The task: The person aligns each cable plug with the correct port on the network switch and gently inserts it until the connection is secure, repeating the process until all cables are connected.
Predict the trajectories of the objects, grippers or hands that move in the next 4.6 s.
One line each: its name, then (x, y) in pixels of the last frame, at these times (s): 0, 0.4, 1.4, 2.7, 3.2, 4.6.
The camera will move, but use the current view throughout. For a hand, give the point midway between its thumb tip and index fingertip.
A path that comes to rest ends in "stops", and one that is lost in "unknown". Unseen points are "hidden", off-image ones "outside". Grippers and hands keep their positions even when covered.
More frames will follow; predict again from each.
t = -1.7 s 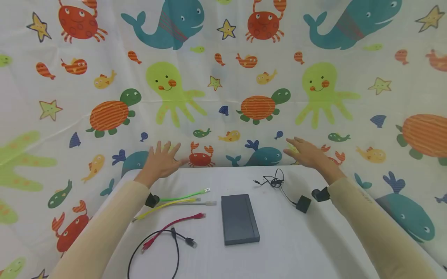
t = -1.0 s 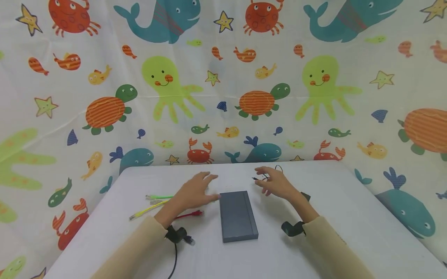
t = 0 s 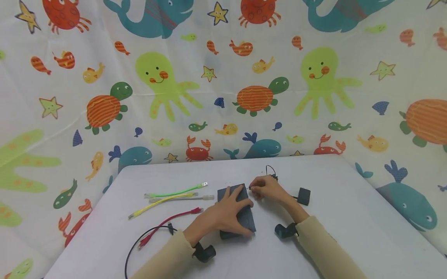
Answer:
left hand: (250, 220) (248, 219) (235, 217) (235, 217) (235, 216) (231, 209)
right hand: (247, 189) (246, 189) (246, 199) (246, 199) (246, 198) (244, 192)

